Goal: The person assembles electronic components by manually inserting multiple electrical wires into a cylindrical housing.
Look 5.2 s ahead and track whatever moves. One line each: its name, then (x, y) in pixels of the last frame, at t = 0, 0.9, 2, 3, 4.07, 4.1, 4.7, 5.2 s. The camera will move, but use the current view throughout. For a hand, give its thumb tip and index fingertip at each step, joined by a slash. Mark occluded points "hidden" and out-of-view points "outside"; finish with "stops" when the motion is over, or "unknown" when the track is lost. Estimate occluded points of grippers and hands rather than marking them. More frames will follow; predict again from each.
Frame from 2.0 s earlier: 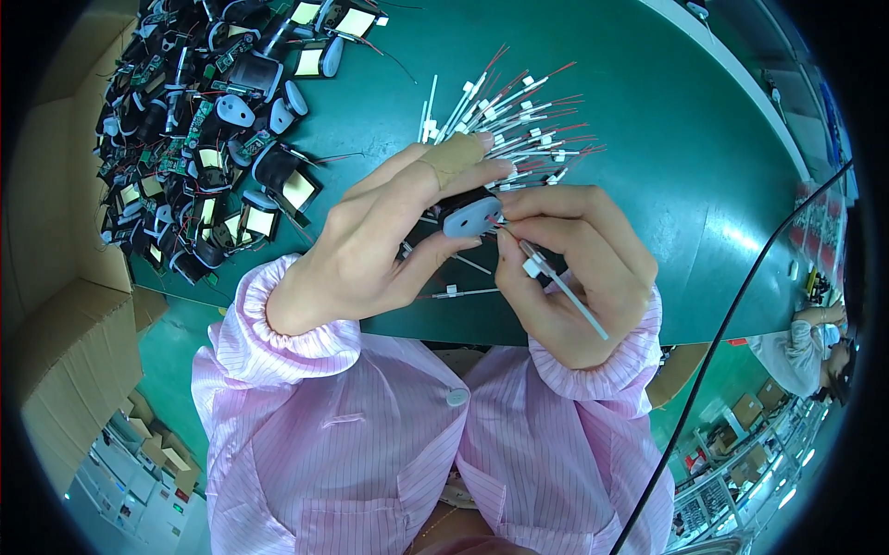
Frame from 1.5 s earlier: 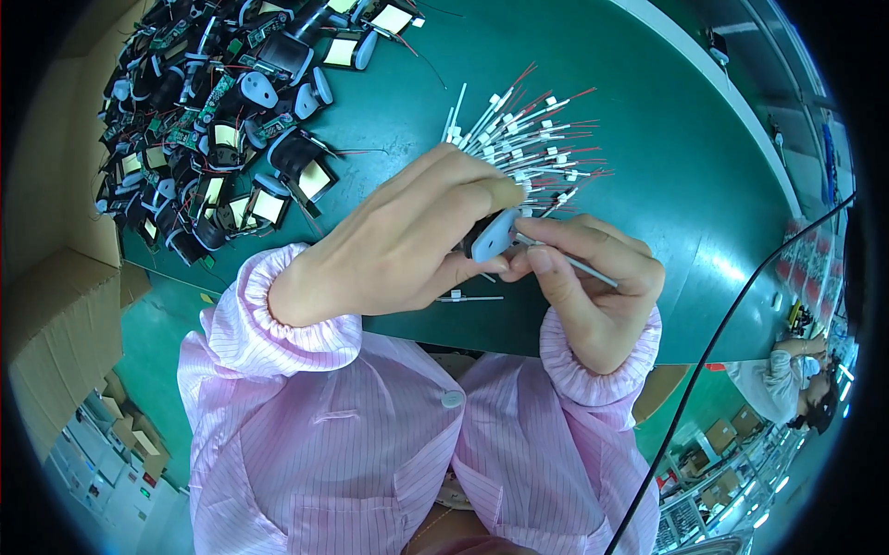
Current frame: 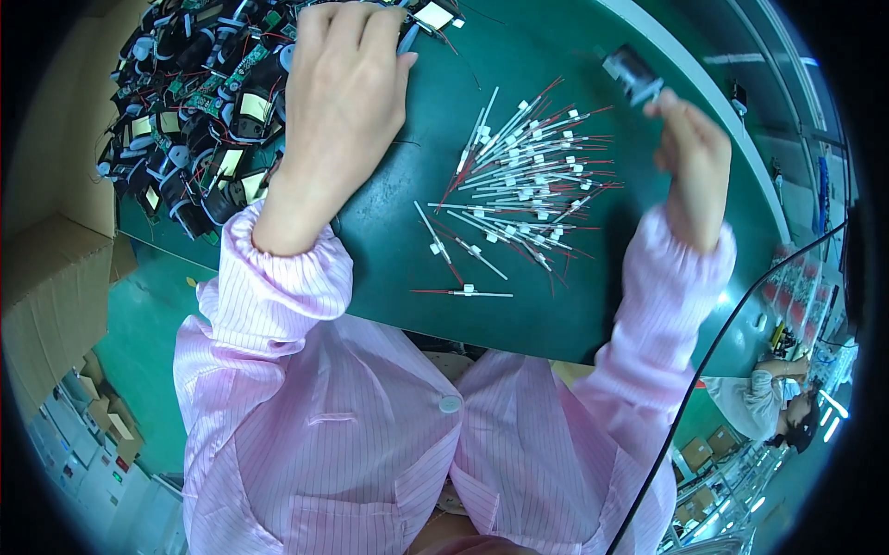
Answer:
black housing with blue-gray cap: hidden (441, 60) (481, 166) (500, 214) (496, 225) (496, 224) (492, 224) (488, 223)
white tube with red wires: (438, 244) (444, 240) (535, 235) (616, 250) (592, 269) stops
left hand: (407, 51)/(415, 14) (450, 81)/(461, 28) (510, 233)/(499, 232) (517, 228)/(542, 146) (511, 230)/(553, 151) (511, 230)/(554, 151) (516, 231)/(555, 155) (508, 227)/(559, 146)
right hand: (664, 99)/(645, 113) (454, 244)/(460, 231) (537, 240)/(539, 223) (555, 248)/(574, 230) (544, 250)/(571, 240) (545, 250)/(571, 240) (551, 251)/(561, 242) (541, 247)/(567, 238)

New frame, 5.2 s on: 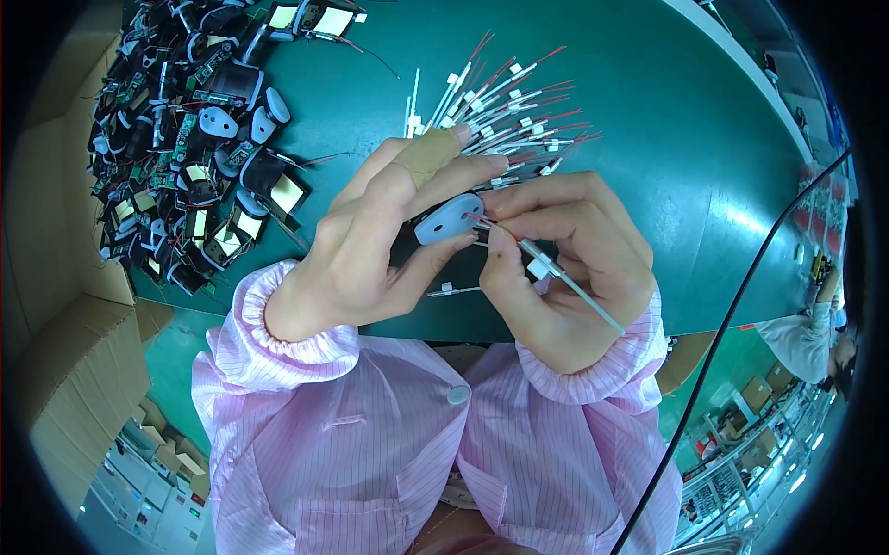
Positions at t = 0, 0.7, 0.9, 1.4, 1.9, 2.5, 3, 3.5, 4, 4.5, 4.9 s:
black housing with blue-gray cap: (446, 218) (442, 218) (442, 216) (440, 220) (454, 221) (456, 226) (476, 188) outside hidden hidden hidden
black housing with blue-gray cap: (261, 171) (261, 171) (261, 171) (261, 171) (261, 171) (261, 171) (261, 171) (279, 167) (297, 164) (311, 111) (383, 156)
white tube with red wires: (543, 259) (530, 266) (529, 265) (499, 230) (494, 216) (490, 229) (485, 199) hidden hidden hidden hidden
white tube with red wires: (446, 291) (446, 291) (446, 291) (446, 291) (446, 291) (446, 291) (446, 291) (446, 291) (439, 290) (494, 221) (477, 217)
left hand: (458, 221)/(461, 122) (449, 217)/(462, 123) (448, 220)/(454, 118) (451, 223)/(473, 161) (457, 255)/(454, 176) (445, 258)/(452, 205) (446, 228)/(437, 175) (269, 159)/(238, 169) (317, 166)/(282, 120) (324, 104)/(376, 78) (431, 217)/(422, 206)
right hand: (490, 239)/(513, 224) (492, 236)/(510, 226) (492, 235)/(515, 226) (490, 243)/(499, 220) (490, 234)/(491, 206) (496, 239)/(500, 235) (495, 208)/(492, 213) outside (459, 322)/(461, 311) (505, 224)/(491, 213) (493, 211)/(484, 203)

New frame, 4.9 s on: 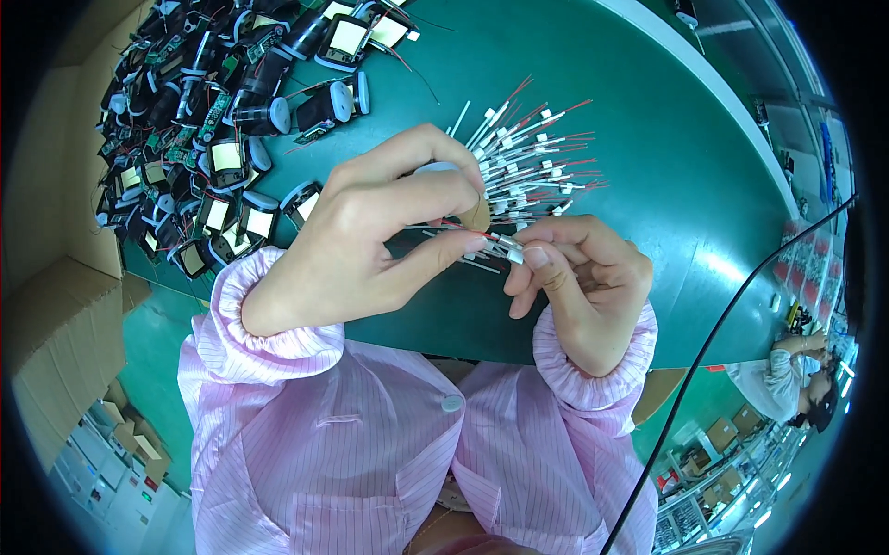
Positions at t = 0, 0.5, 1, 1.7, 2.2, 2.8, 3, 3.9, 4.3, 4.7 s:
black housing with blue-gray cap: (435, 178) hidden hidden (479, 247) (486, 253) (487, 261) stops
white tube with red wires: (508, 248) (520, 246) (566, 264) (599, 285) (602, 306) (584, 310) (577, 310) (584, 307) (578, 313) (571, 312)
left hand: (471, 243)/(466, 232) (459, 236)/(461, 233) (474, 241)/(478, 235) (488, 266)/(519, 190) (487, 267)/(550, 197) (492, 281)/(555, 207) (491, 278)/(553, 205) (496, 279)/(555, 200) (485, 280)/(536, 203) (485, 282)/(522, 203)
right hand: (525, 245)/(519, 237) (534, 243)/(525, 233) (505, 267)/(520, 240) (543, 267)/(554, 257) (555, 283)/(562, 275) (548, 285)/(552, 272) (543, 285)/(548, 273) (548, 281)/(551, 271) (542, 283)/(551, 274) (542, 286)/(547, 274)

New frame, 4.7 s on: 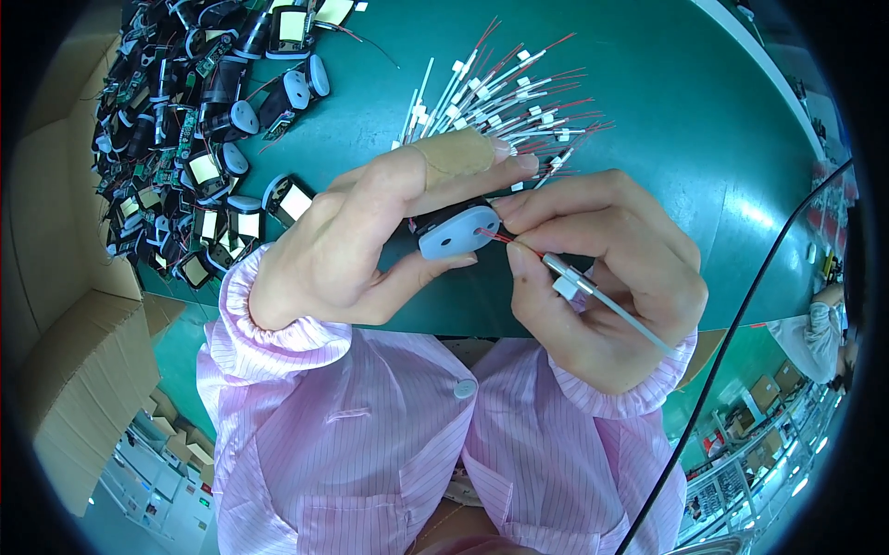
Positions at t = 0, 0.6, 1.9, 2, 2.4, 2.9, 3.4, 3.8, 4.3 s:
black housing with blue-gray cap: (454, 226) (454, 228) (466, 194) (465, 208) (524, 104) hidden hidden hidden hidden
black housing with blue-gray cap: (283, 100) (283, 100) (283, 100) (283, 100) (298, 86) (318, 67) (281, 90) (335, 142) (367, 152)
white tube with red wires: (569, 276) (546, 278) (516, 199) (527, 211) (573, 136) hidden hidden hidden hidden
white tube with red wires: hidden hidden hidden hidden (432, 234) (432, 234) (425, 228) (459, 225) (491, 212)
left hand: (468, 251)/(477, 151) (476, 249)/(502, 155) (471, 211)/(463, 158) (475, 250)/(475, 181) (382, 116)/(366, 59) (296, 87)/(307, 56) (280, 86)/(276, 44) (359, 151)/(388, 141) (460, 213)/(448, 205)
right hand: (531, 248)/(530, 233) (505, 245)/(507, 228) (523, 215)/(525, 188) (512, 233)/(514, 203) (574, 134)/(571, 135) outside (467, 249)/(464, 240) (491, 227)/(473, 204) (501, 213)/(497, 197)

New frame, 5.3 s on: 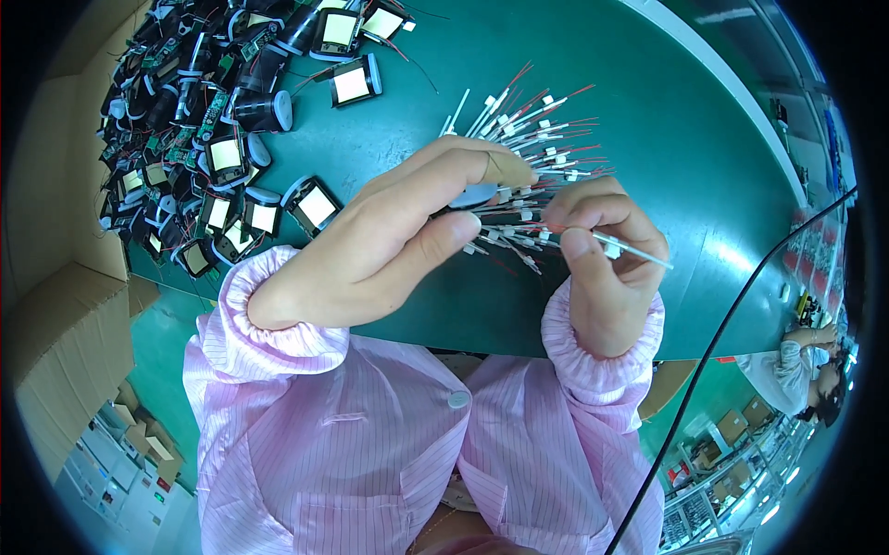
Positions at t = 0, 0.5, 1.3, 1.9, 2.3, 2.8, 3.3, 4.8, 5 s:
black housing with blue-gray cap: (469, 197) (504, 233) (501, 246) (491, 253) (483, 257) (484, 259) (480, 261) (486, 245) (495, 228)
white tube with red wires: (611, 244) (622, 258) (613, 285) (595, 298) (593, 304) (586, 302) (574, 310) (525, 253) (518, 239)
left hand: (479, 239)/(514, 186) (490, 264)/(529, 201) (495, 287)/(525, 221) (481, 285)/(516, 227) (471, 287)/(509, 234) (471, 289)/(507, 234) (468, 284)/(499, 243) (484, 261)/(512, 213) (484, 258)/(506, 207)
right hand: (548, 239)/(560, 226) (558, 248)/(571, 231) (562, 266)/(570, 253) (546, 270)/(560, 264) (543, 279)/(553, 266) (541, 275)/(550, 264) (537, 278)/(545, 267) (527, 252)/(529, 251) (517, 242)/(518, 243)

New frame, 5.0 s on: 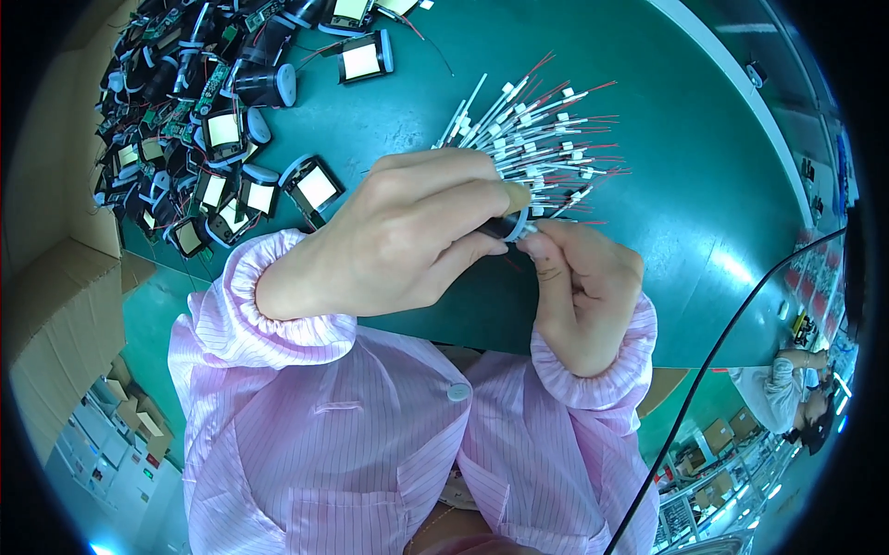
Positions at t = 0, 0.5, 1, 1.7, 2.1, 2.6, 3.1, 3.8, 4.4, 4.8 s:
black housing with blue-gray cap: (315, 187) (315, 187) (312, 128) (443, 185) (439, 197) (417, 191) (435, 168) (480, 199) (491, 231) (490, 235)
white tube with red wires: (508, 89) (508, 89) (487, 98) (568, 231) (528, 225) (556, 218) (559, 241) (647, 225) (619, 287) (613, 295)
left hand: (491, 253)/(518, 202) (304, 169)/(299, 143) (299, 109)/(285, 40) (486, 196)/(503, 202) (494, 231)/(486, 223) (466, 219)/(467, 211) (480, 236)/(484, 225) (495, 232)/(527, 182) (503, 260)/(532, 192) (505, 260)/(537, 203)
right hand: (526, 240)/(527, 241) (710, 21)/(693, 25) (515, 110)/(518, 111) (563, 247)/(583, 211) (536, 238)/(544, 206) (543, 245)/(558, 201) (511, 250)/(518, 232) (588, 223)/(594, 206) (567, 263)/(582, 255) (559, 271)/(579, 261)

